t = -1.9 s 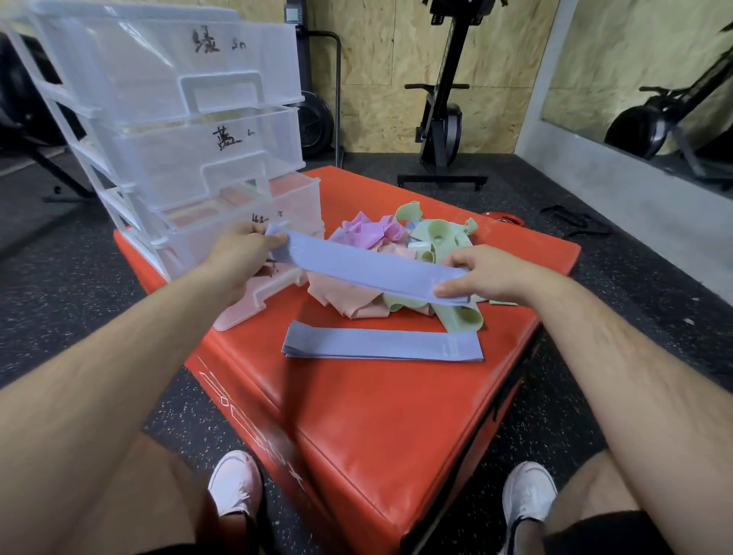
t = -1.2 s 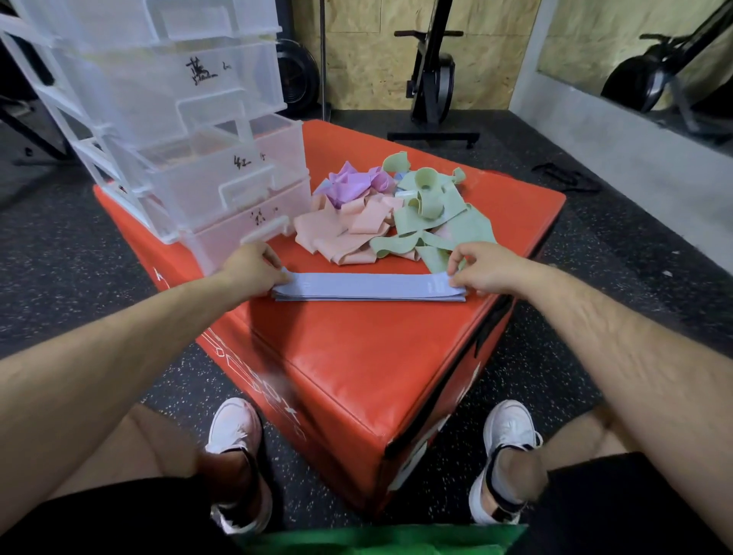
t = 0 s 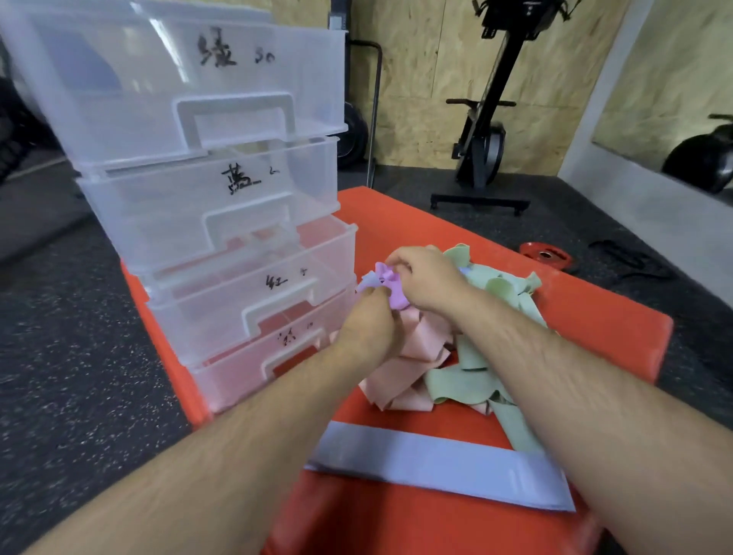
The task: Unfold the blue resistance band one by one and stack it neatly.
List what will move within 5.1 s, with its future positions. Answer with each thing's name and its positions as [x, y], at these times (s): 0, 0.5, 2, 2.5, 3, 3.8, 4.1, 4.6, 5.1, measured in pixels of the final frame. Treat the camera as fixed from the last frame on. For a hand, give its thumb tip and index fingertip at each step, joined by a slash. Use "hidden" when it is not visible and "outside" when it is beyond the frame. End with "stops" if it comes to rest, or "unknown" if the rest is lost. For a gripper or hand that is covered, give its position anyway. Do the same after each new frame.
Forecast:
blue resistance band: [369, 281] [374, 270] [447, 333] [421, 363] [405, 347] [399, 330] [426, 360] [422, 432] [429, 447]
left hand: [394, 308]/[388, 290] [397, 304]/[395, 305] [430, 330]/[439, 309] [429, 307]/[438, 297] [381, 287]/[394, 275] [297, 281]/[306, 275] [297, 329]/[320, 331] [316, 418]/[325, 416] [362, 485]/[364, 429]
right hand: [408, 269]/[386, 268] [385, 256]/[375, 263] [527, 301]/[511, 291] [439, 327]/[448, 328] [399, 320]/[399, 277] [460, 377]/[492, 379] [514, 401]/[531, 383] [551, 478]/[540, 440] [535, 522]/[518, 466]

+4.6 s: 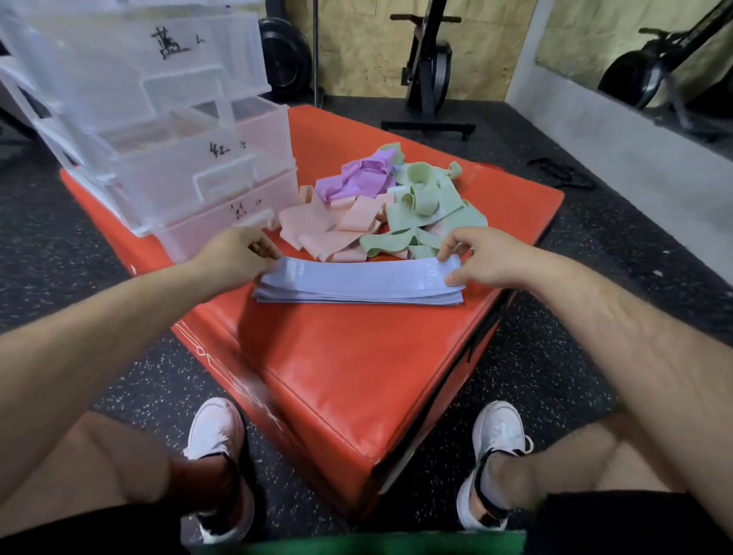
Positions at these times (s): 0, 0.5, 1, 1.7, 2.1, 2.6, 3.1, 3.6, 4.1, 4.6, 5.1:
blue resistance band: [360, 277] [366, 286] [373, 286] [364, 290] stops
blue resistance band: hidden hidden hidden hidden hidden hidden [400, 111] [382, 111] [397, 58] [352, 180] [347, 189]
left hand: [271, 267]/[277, 262] [308, 295]/[310, 270] [321, 302]/[324, 275] [392, 176]/[398, 176] [392, 181]/[393, 170] [392, 160]/[393, 167] [390, 87]/[390, 91] [379, 65]/[378, 71] [384, 21]/[383, 28] [344, 157]/[342, 157] [347, 126]/[347, 127]
right hand: [449, 284]/[442, 261] [436, 312]/[427, 283] [426, 294]/[426, 278] [404, 181]/[397, 178] [410, 181]/[414, 182] [404, 175]/[405, 170] [418, 143]/[417, 138] [430, 114]/[423, 103] [409, 107]/[415, 71] [386, 134]/[382, 138] [349, 163]/[346, 153]

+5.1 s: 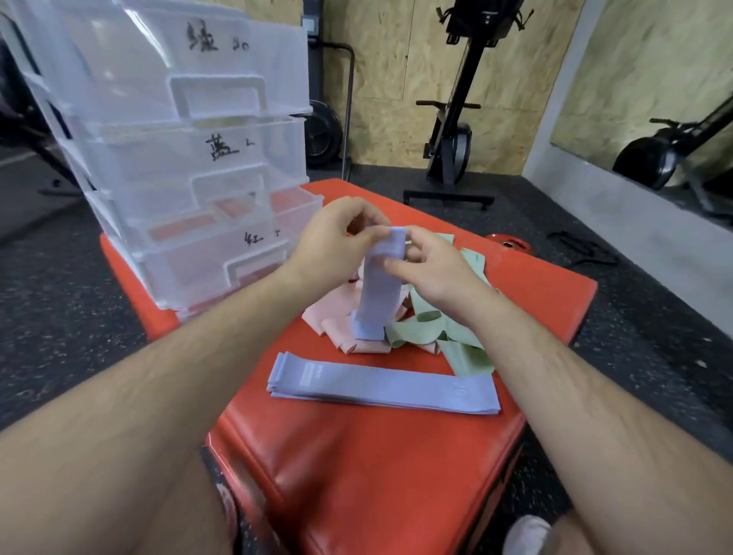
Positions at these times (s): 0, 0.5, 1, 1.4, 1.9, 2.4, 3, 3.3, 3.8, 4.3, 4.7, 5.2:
blue resistance band: [378, 286] [378, 266] [394, 311] [383, 372] [387, 382] hidden hidden hidden hidden hidden hidden hidden
stack of blue resistance bands: [385, 388] [385, 388] [385, 388] [385, 388] [385, 388] [392, 385] [396, 386] [432, 395] [421, 397] [373, 393] [372, 384] [361, 378]
left hand: [382, 226]/[382, 228] [349, 217]/[345, 219] [303, 276]/[300, 276] [291, 349]/[279, 344] [291, 372]/[281, 351] [404, 417]/[411, 383] [404, 413]/[419, 385] [431, 422]/[447, 387] [340, 392]/[344, 388] [320, 360]/[334, 347] [339, 379]/[330, 369] [336, 386]/[348, 337]
right hand: [381, 260]/[378, 249] [374, 286]/[379, 271] [453, 331]/[465, 331] [481, 377]/[477, 365] [477, 389]/[470, 375] [471, 386]/[484, 388] [470, 392]/[476, 392] [508, 382]/[507, 382] [437, 356]/[443, 358] [328, 370]/[344, 368] [385, 345]/[385, 352] [387, 369]/[393, 345]

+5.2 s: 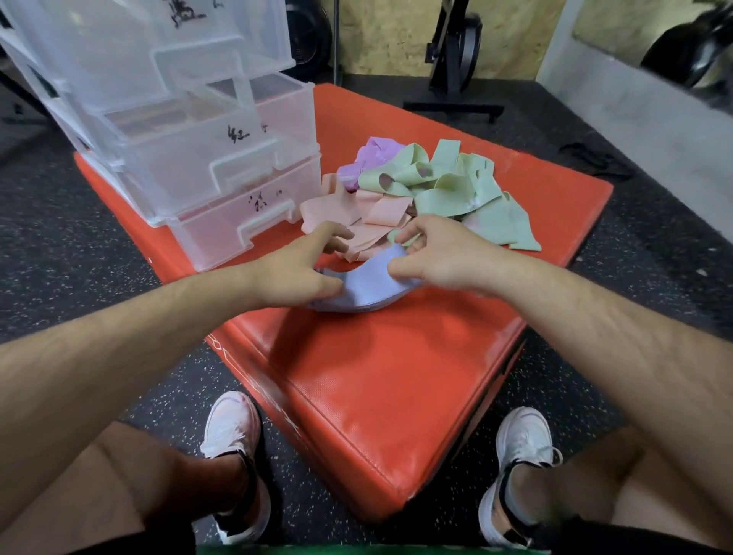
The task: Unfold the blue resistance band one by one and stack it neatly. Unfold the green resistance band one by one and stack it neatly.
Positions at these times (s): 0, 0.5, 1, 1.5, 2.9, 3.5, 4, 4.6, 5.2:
stack of blue resistance bands: [366, 284] [297, 240] [249, 258] [268, 247] stops
green resistance band: [447, 247] [447, 247] [447, 247] [447, 247] [458, 228] [473, 182] [452, 199] [408, 222] [411, 247]
left hand: [341, 289]/[351, 243] [291, 265]/[298, 230] [228, 270]/[235, 261] [251, 257]/[250, 245] [455, 218]/[450, 206] [475, 122]/[470, 122] [460, 125]/[445, 134] [336, 140]/[325, 158] [324, 195]/[313, 211]
right hand: [393, 271]/[398, 249] [333, 206]/[340, 180] [288, 236]/[273, 240] [280, 244]/[270, 226] [474, 204]/[461, 196] [492, 135]/[483, 121] [452, 142]/[442, 149] [464, 264]/[459, 243] [493, 262]/[490, 237]

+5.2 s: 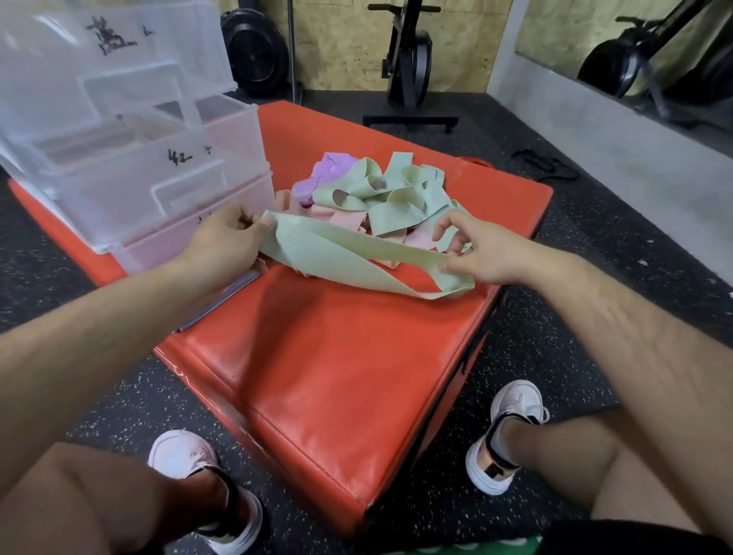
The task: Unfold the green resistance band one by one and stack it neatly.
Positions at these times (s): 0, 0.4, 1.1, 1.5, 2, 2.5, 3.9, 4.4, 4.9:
green resistance band: [361, 257] [371, 305] [370, 300] stops
green resistance band: hidden [402, 210] [402, 210] [402, 210] [402, 210] [398, 183] [372, 175] [381, 192] [325, 189]
left hand: [272, 212]/[263, 229] [278, 261]/[271, 280] [279, 284]/[264, 275] [277, 301]/[279, 300] [340, 236]/[340, 229] [371, 189]/[371, 178] [373, 88]/[371, 98] [355, 108]/[348, 123] [309, 111]/[306, 129]
right hand: [441, 267]/[437, 243] [460, 299]/[453, 284] [457, 284]/[451, 284] [448, 296]/[446, 291] [423, 228]/[408, 225] [416, 160]/[401, 160] [388, 108]/[396, 85] [362, 169]/[371, 133] [389, 203]/[386, 193]

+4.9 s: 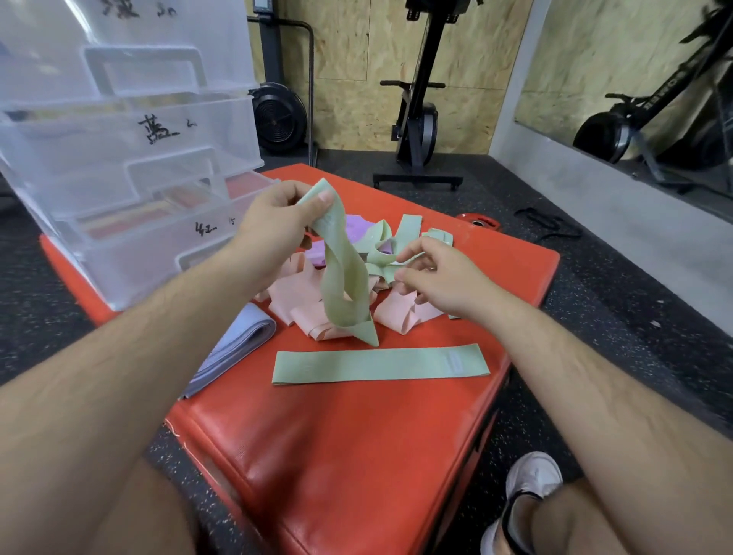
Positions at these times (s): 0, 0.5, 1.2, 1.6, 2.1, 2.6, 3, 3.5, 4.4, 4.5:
green resistance band: [341, 263] [358, 267] [348, 261] [364, 242] [374, 239] [383, 246] [390, 243] [382, 247] [381, 260] [380, 262]
left hand: [330, 194]/[326, 208] [354, 206]/[344, 214] [344, 197]/[330, 207] [330, 170]/[326, 183] [315, 183]/[312, 197] [318, 203]/[318, 220] [331, 213]/[334, 227] [305, 220]/[309, 232] [282, 222]/[284, 231] [283, 222]/[284, 230]
right hand: [402, 275]/[399, 264] [350, 246]/[370, 217] [334, 291]/[351, 287] [390, 259]/[379, 263] [454, 278]/[431, 274] [460, 272]/[441, 251] [472, 264]/[459, 241] [461, 235]/[448, 238] [460, 265]/[431, 256] [460, 269]/[432, 261]

